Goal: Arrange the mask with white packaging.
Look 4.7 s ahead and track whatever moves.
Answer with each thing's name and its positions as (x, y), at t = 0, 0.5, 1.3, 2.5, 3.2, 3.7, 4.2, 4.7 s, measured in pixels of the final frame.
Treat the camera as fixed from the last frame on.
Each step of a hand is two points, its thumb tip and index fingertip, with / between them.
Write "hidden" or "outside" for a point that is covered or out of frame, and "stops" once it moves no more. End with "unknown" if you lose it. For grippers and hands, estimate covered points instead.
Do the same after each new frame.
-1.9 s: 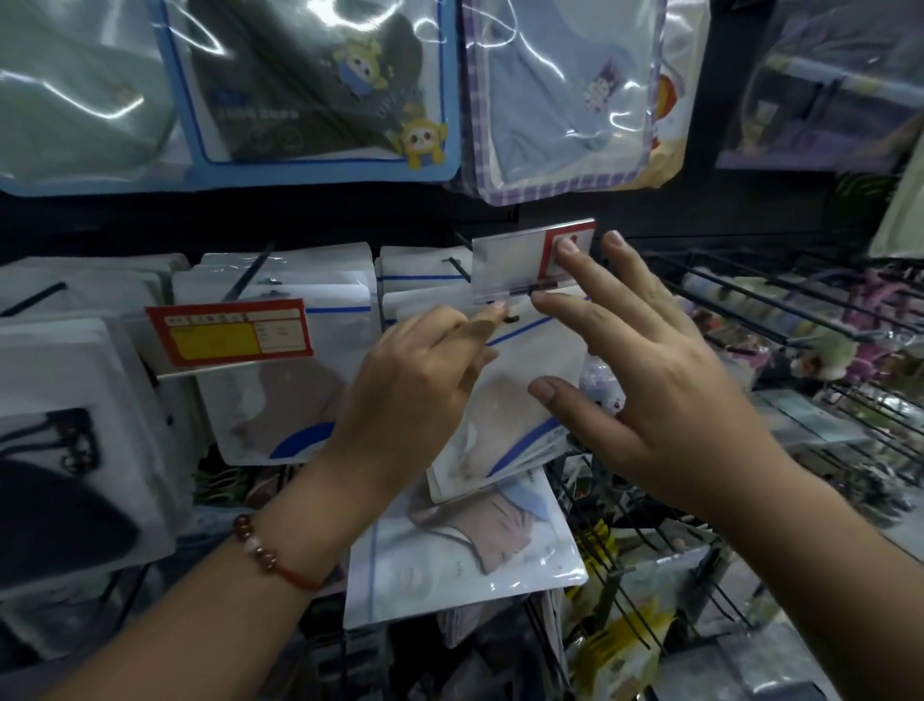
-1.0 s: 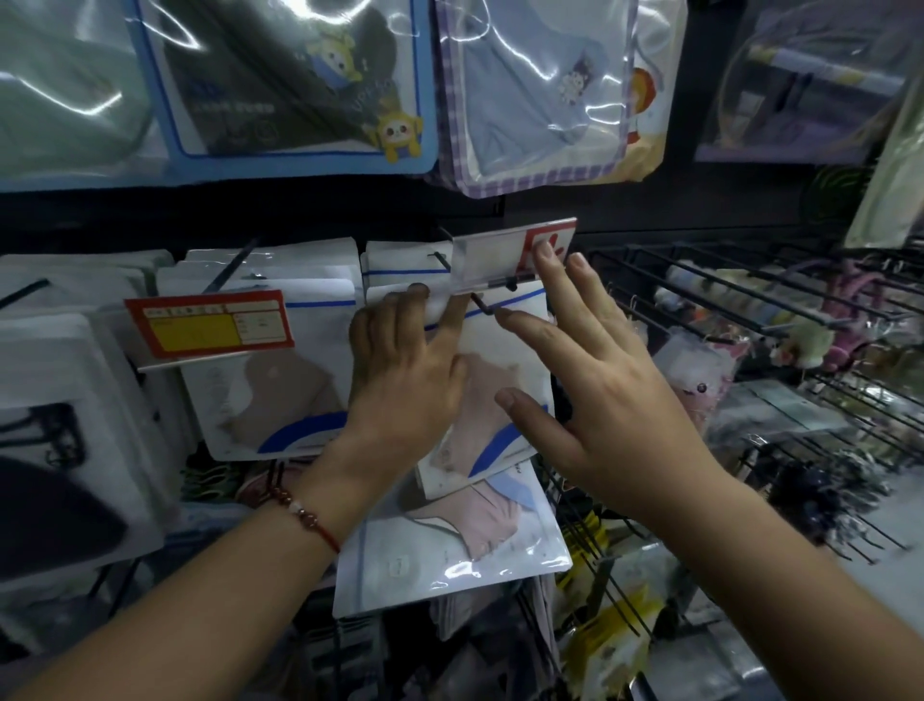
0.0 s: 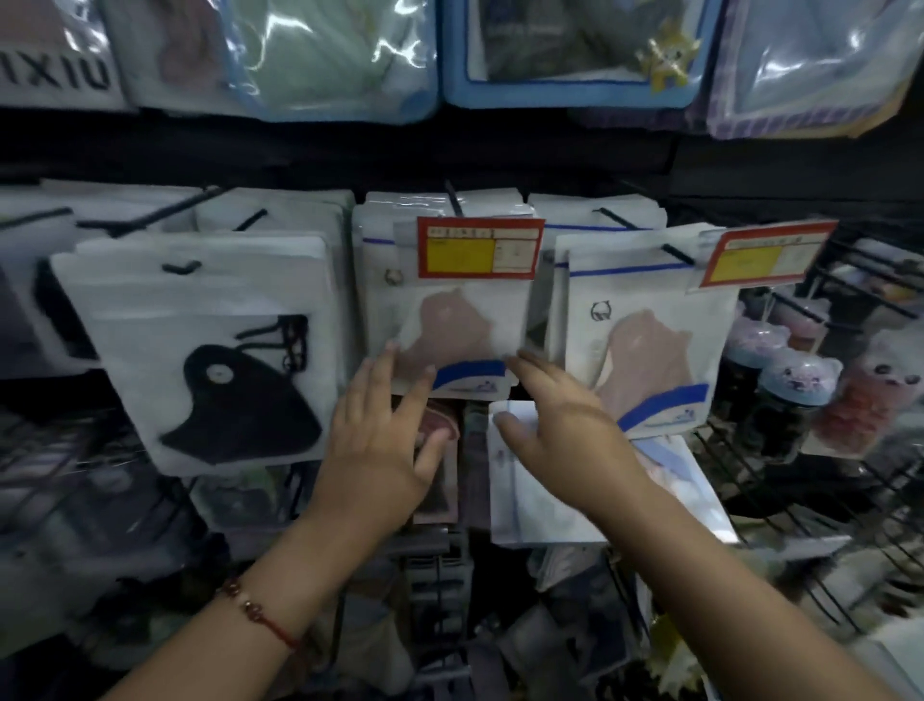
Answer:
white packet with pink mask and dark blue stripe: (448, 311) (439, 311) (481, 422) (660, 418) (697, 380) (686, 367) (663, 349) (649, 318)
red and yellow price tag: (765, 256) (765, 256) (765, 256) (765, 256) (793, 196) (790, 196) (793, 226) (765, 254)
left hand: (438, 429)/(424, 370) (407, 347)/(365, 296) (421, 467)/(446, 439) (622, 341)/(683, 280) (645, 321)/(698, 269) (661, 289)/(697, 249) (612, 321)/(636, 258) (644, 552)/(615, 494)
right hand: (497, 409)/(505, 344) (489, 348)/(504, 335) (549, 299)/(529, 279) (807, 290)/(743, 296) (820, 297)/(799, 229) (774, 327)/(770, 248) (737, 370)/(748, 276) (694, 542)/(672, 470)

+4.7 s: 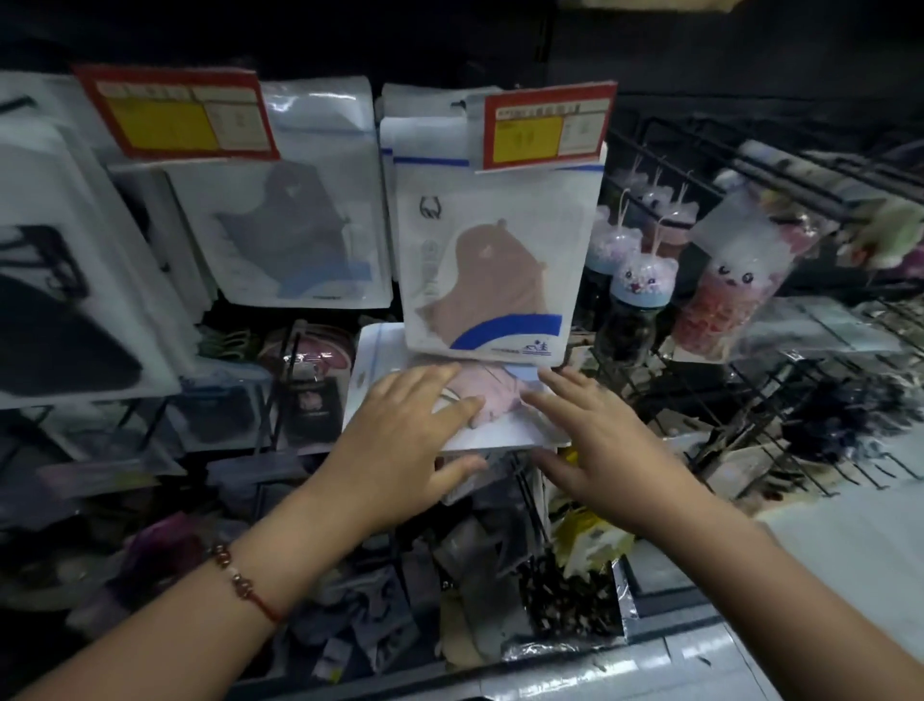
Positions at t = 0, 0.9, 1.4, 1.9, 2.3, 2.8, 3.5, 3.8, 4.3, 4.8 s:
white packet with pink mask and light blue stripe: (462, 397) (446, 392) (326, 404) (246, 432) (223, 416) (226, 391) (251, 352) (225, 367) (256, 365) (272, 367)
white packet with pink mask and light blue stripe: hidden hidden (240, 464) hidden hidden hidden outside (10, 337) (175, 227) (207, 213)
red and yellow price tag: (180, 113) (180, 113) (180, 113) (180, 113) (180, 113) (180, 113) (180, 113) (183, 79) (172, 52) (192, 45)
left hand: (479, 458)/(467, 407) (394, 436)/(384, 399) (192, 412)/(284, 393) (175, 423)/(198, 399) (119, 405)/(165, 372) (137, 272)/(163, 296) (33, 292)/(50, 278) (31, 247)/(27, 241) (128, 171)/(144, 122) (138, 137)/(164, 106)
right hand: (525, 445)/(514, 379) (547, 404)/(543, 408) (395, 487)/(399, 489) (202, 539)/(235, 507) (232, 315)/(250, 283) (251, 294)/(242, 297) (277, 240)/(245, 202) (241, 228)/(241, 221) (249, 250)/(281, 265) (250, 251)/(283, 269)

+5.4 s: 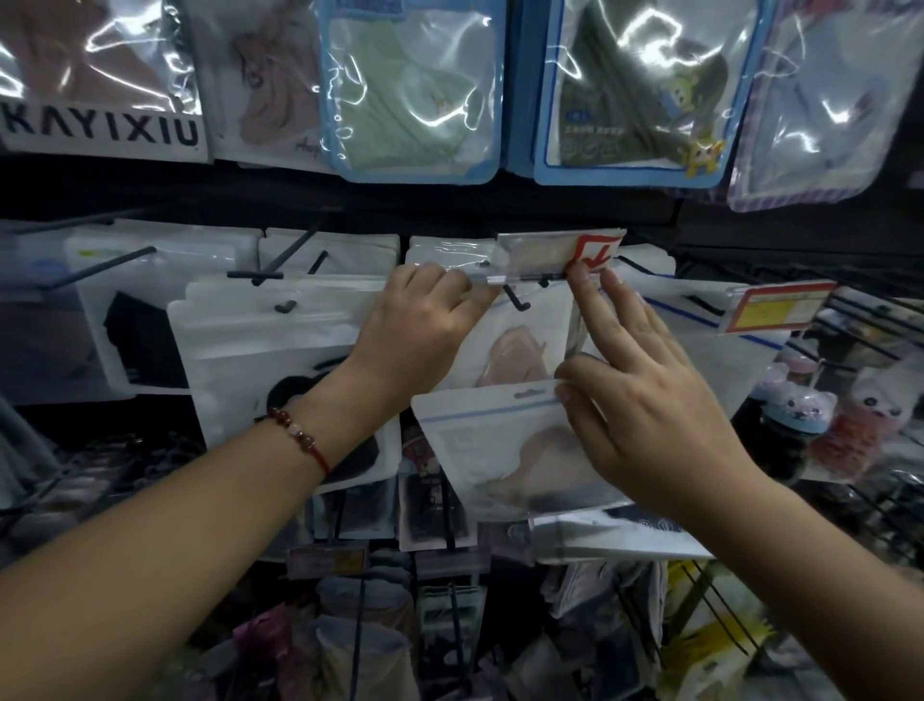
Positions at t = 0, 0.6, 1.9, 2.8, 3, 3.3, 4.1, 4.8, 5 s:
white packet with pink mask and light blue stripe: (520, 455) (495, 472) (512, 386) (484, 366) stops
white packet with black mask and light blue stripe: (621, 532) (621, 532) (621, 532) (621, 532) (621, 532) (729, 486) (748, 496) (676, 576) (619, 583)
red and yellow price tag: (559, 254) (557, 253) (555, 255) (549, 297) stops
left hand: (453, 298)/(483, 275) (481, 381)/(513, 352) (485, 338)/(496, 292) (579, 543)/(565, 497) (621, 560)/(610, 507) (645, 542)/(632, 495) (598, 570)/(596, 514) (519, 554)/(520, 514) (493, 551)/(493, 521)
right hand: (564, 389)/(574, 398) (555, 378)/(555, 389) (568, 362)/(558, 329) (645, 530)/(636, 471) (683, 557)/(673, 496) (715, 545)/(696, 499) (745, 539)/(731, 534) (703, 672)/(687, 636) (644, 698)/(625, 631)

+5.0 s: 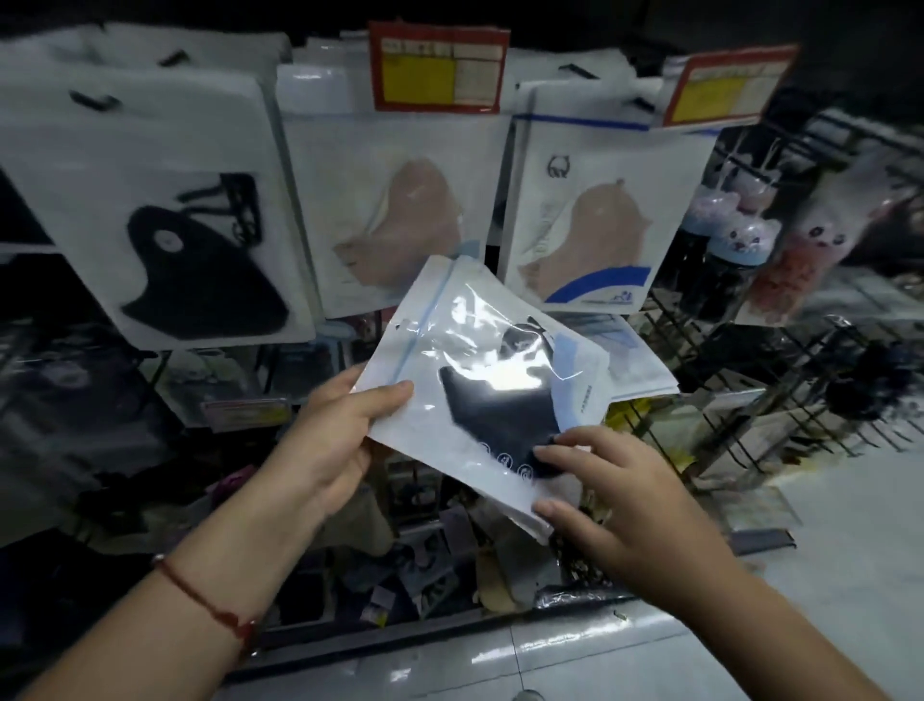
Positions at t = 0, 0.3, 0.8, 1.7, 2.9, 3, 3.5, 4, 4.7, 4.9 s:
white packet with black mask and light blue stripe: (484, 387) (440, 418) (372, 406) (409, 331) (476, 271) (481, 260) (431, 267) (428, 274) (415, 235) (406, 239)
white packet with grey mask: (527, 517) hidden hidden (244, 350) (387, 149) (398, 143) (419, 138) (359, 89) hidden hidden
red and yellow price tag: (437, 68) (437, 68) (437, 68) (437, 68) outside stops
left hand: (408, 393)/(412, 367) (384, 394)/(378, 364) (328, 349)/(333, 367) (268, 224)/(276, 239) (355, 110)/(389, 65) (362, 108)/(399, 72) (347, 125)/(377, 80) (308, 175)/(346, 111) (364, 130)/(390, 64) (360, 139)/(382, 73)
right hand: (537, 501)/(533, 453) (476, 398)/(490, 315) (413, 345)/(410, 322) (446, 225)/(455, 232) (504, 135)/(514, 143) (502, 141)/(515, 152) (479, 148)/(495, 163) (473, 153)/(488, 166) (449, 163)/(438, 76) (450, 176)/(437, 82)

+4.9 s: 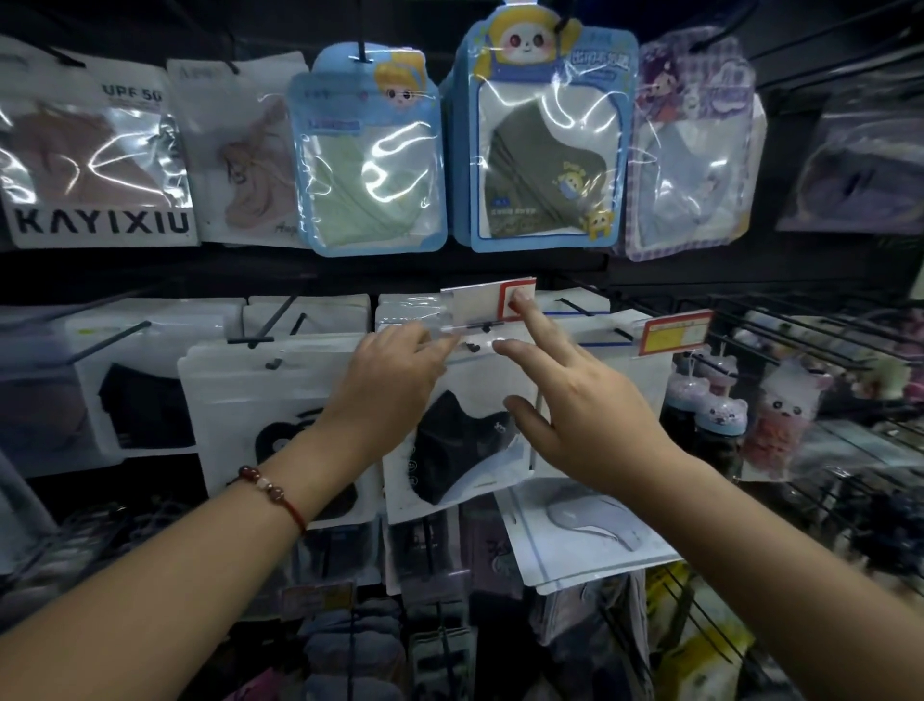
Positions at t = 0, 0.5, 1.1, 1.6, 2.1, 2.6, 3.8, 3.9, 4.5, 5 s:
white packet with black mask and light blue stripe: (459, 431) (457, 404) stops
white packet with lavender-grey mask: (589, 529) (589, 529) (589, 529) (740, 488) (725, 495) (669, 567) (669, 521) (651, 499) (572, 474) (518, 505)
white packet with black mask and light blue stripe: hidden hidden hidden hidden hidden (606, 686) (516, 599) (498, 576) (414, 527) (413, 469)
red and yellow price tag: (489, 302) (493, 341) stops
left hand: (433, 370)/(449, 331) (457, 455)/(451, 394) (585, 574)/(568, 516) (602, 561)/(584, 537) (571, 516)/(541, 504) (540, 559)/(533, 539) (550, 513)/(527, 514) (537, 510)/(522, 508) (412, 455)/(438, 420) (405, 427)/(408, 395)
right hand: (506, 399)/(494, 345) (527, 475)/(517, 401) (625, 564)/(614, 518) (643, 549)/(628, 542) (673, 563)/(645, 546) (632, 547)/(598, 509) (579, 501)/(550, 462) (573, 489)/(546, 442) (529, 427)/(525, 425) (507, 443)/(513, 443)

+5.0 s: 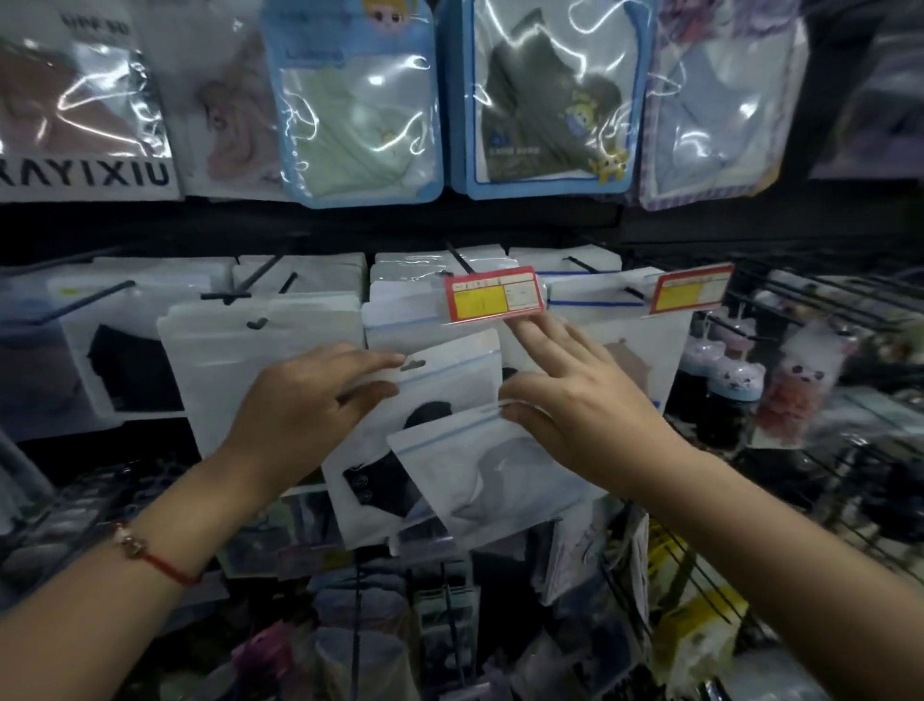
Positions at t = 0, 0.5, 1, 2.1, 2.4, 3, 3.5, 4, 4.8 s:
white packet with lavender-grey mask: (494, 474) (489, 460) (487, 449) (464, 445) (446, 443) (426, 389) (438, 374) (455, 399) (455, 399)
white packet with black mask and light blue stripe: (404, 434) (412, 391) (445, 356) (429, 336) (429, 336) (429, 336) hidden hidden hidden
red and yellow price tag: (494, 295) (494, 276) (488, 257) (485, 257) (483, 257) (478, 253) (481, 255) (493, 292) (493, 292)
left hand: (396, 390)/(400, 357) (415, 368)/(426, 337) (453, 334)/(457, 301) (455, 390)/(452, 357) (440, 397)/(450, 369) (442, 332)/(455, 297) (426, 332)/(439, 296) (395, 409)/(385, 357) outside
right hand: (504, 408)/(512, 407) (506, 381)/(515, 385) (506, 374)/(517, 375) (491, 376)/(502, 378) (483, 377)/(495, 376) (482, 361)/(486, 302) (481, 376)/(481, 319) (513, 386)/(489, 336) (124, 117)/(187, 2)

